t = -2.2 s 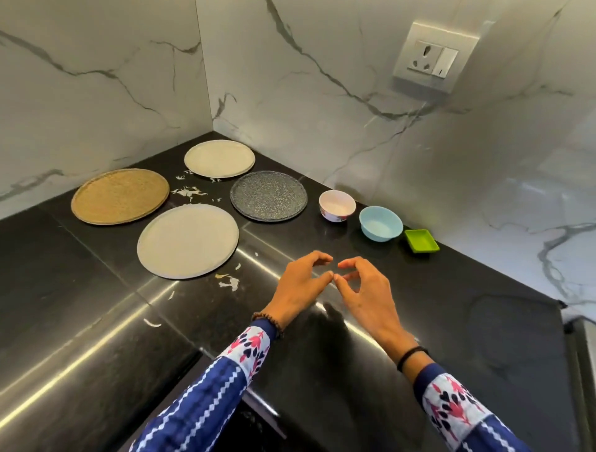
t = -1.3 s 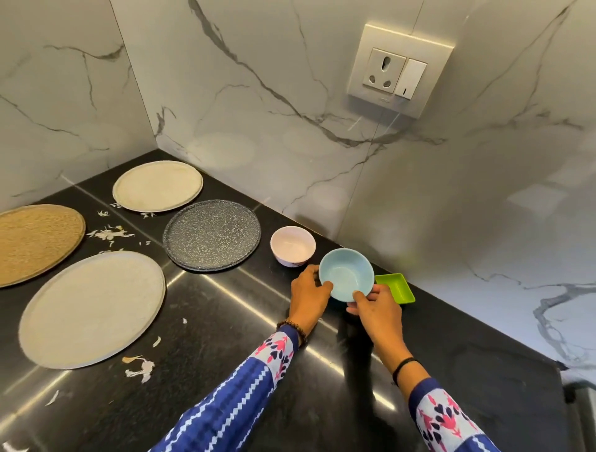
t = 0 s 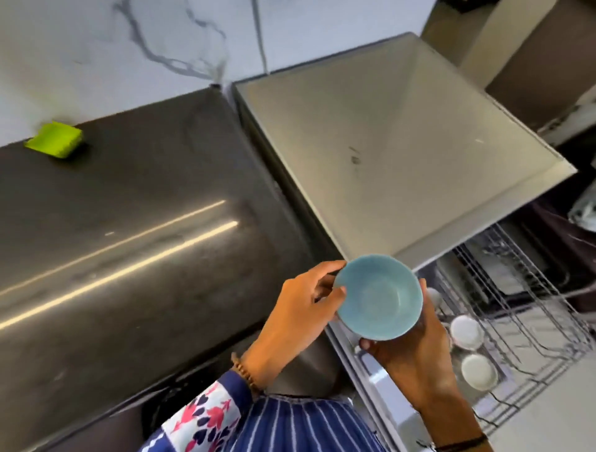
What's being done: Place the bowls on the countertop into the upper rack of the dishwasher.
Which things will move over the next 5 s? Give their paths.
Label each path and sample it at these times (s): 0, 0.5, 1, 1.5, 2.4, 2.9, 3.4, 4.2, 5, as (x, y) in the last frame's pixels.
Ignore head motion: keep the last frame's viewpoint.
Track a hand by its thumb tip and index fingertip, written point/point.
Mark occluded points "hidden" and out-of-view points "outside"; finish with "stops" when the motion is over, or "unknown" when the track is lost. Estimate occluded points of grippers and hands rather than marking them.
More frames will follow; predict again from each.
light blue bowl: (378, 297) (504, 310) (487, 257) (441, 243) (447, 248) stops
left hand: (345, 287)/(350, 263) (481, 311)/(474, 287) (454, 272)/(451, 260) (434, 267)/(431, 258) (462, 285)/(455, 273) (412, 285)/(415, 264) (239, 264)/(230, 241) (20, 204)/(12, 189) (29, 152)/(22, 140)
right hand: (418, 284)/(378, 281) (535, 303)/(493, 295) (486, 248)/(485, 251) (432, 252)/(452, 232) (457, 285)/(465, 275) (420, 286)/(419, 269) (247, 267)/(242, 245) (41, 196)/(46, 177) (36, 153)/(59, 124)

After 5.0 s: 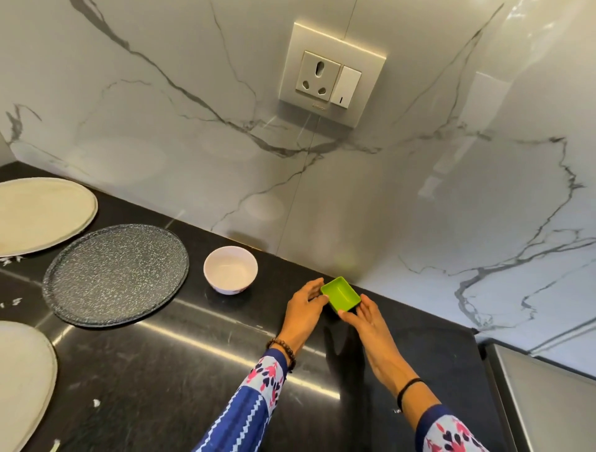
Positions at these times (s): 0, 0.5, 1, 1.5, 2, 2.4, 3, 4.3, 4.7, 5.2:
small green square bowl: (340, 294) (352, 369) outside outside outside outside outside outside stops
left hand: (325, 296)/(322, 279) (336, 359)/(342, 350) outside outside outside outside outside outside outside (293, 430)/(293, 405)
right hand: (338, 313)/(358, 291) (356, 393)/(369, 365) outside outside unknown

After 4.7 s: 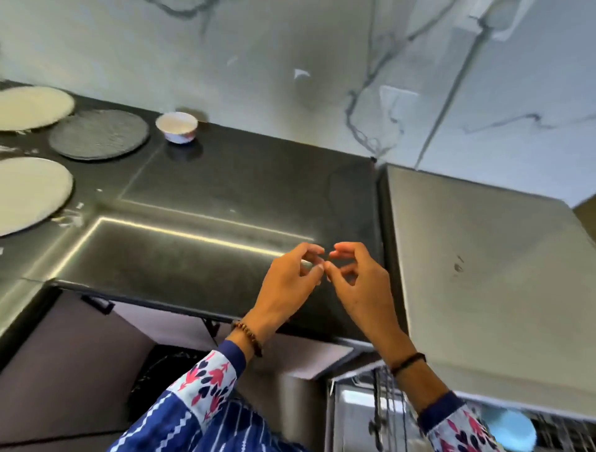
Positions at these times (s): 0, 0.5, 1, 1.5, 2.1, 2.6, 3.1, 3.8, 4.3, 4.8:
pale pink floral bowl: (177, 127) (177, 127) (177, 127) (184, 129) (199, 149) (260, 193) (389, 327) outside outside outside
left hand: (322, 266)/(324, 253) (210, 173)/(210, 162) (167, 126)/(149, 124) (167, 122)/(163, 118) (179, 145)/(178, 135) (238, 181)/(239, 166) (366, 312)/(382, 301) outside outside outside
right hand: (327, 266)/(333, 251) (225, 174)/(232, 161) (188, 133)/(204, 132) (192, 124)/(194, 119) (218, 139)/(211, 147) (282, 197)/(278, 197) (417, 336)/(393, 325) outside outside outside

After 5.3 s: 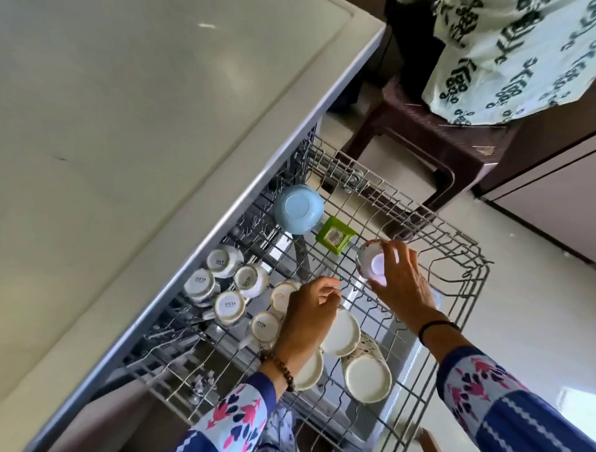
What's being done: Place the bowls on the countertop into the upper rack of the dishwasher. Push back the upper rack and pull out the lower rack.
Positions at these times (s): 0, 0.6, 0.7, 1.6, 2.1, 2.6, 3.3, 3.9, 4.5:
pale pink floral bowl: (374, 262) (410, 286) stops
upper dishwasher rack: (303, 289) (303, 289) (315, 299) (301, 296) (269, 274) (242, 255) (237, 242) (180, 274) (180, 274)
lower dishwasher rack: hidden hidden hidden hidden hidden hidden hidden (253, 239) (236, 254)
left hand: (336, 292)/(342, 283) (436, 409)/(428, 392) (441, 422)/(426, 396) (408, 402)/(403, 386) (336, 347)/(335, 344) (271, 302)/(272, 291) (230, 277)/(231, 264) (225, 284)/(241, 271) (231, 312)/(221, 296)
right hand: (369, 287)/(382, 249) (463, 351)/(470, 352) (460, 358)/(465, 354) (438, 349)/(442, 340) (369, 302)/(374, 292) (310, 255)/(315, 250) (269, 227)/(272, 223) (257, 242)/(261, 247) (256, 276)/(239, 252)

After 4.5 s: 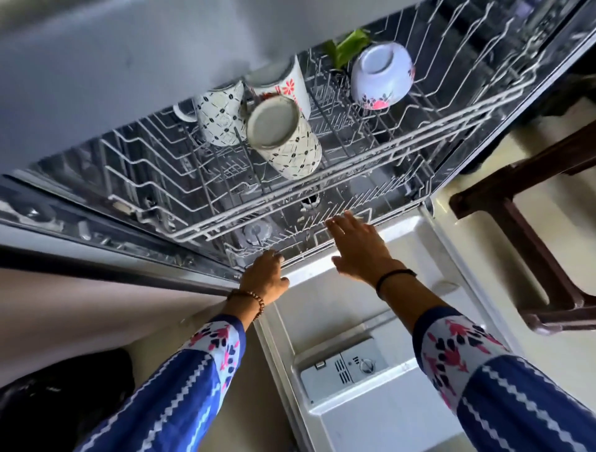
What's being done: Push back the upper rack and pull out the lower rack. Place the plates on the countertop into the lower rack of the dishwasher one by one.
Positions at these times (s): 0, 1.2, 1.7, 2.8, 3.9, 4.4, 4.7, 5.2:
lower dishwasher rack: (321, 219) (373, 309) (376, 322) stops
left hand: (283, 279)/(281, 256) outside outside unknown
right hand: (334, 254)/(328, 215) outside outside unknown

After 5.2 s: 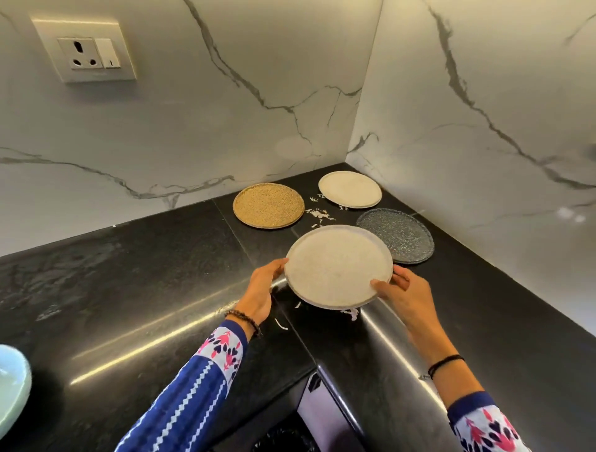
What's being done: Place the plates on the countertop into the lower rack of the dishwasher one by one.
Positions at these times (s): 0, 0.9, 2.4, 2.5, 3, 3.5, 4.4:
large off-white plate: (338, 267) outside outside outside outside outside hidden
left hand: (287, 261)/(295, 264) outside outside outside outside outside outside
right hand: (374, 285)/(384, 265) outside outside outside outside outside outside

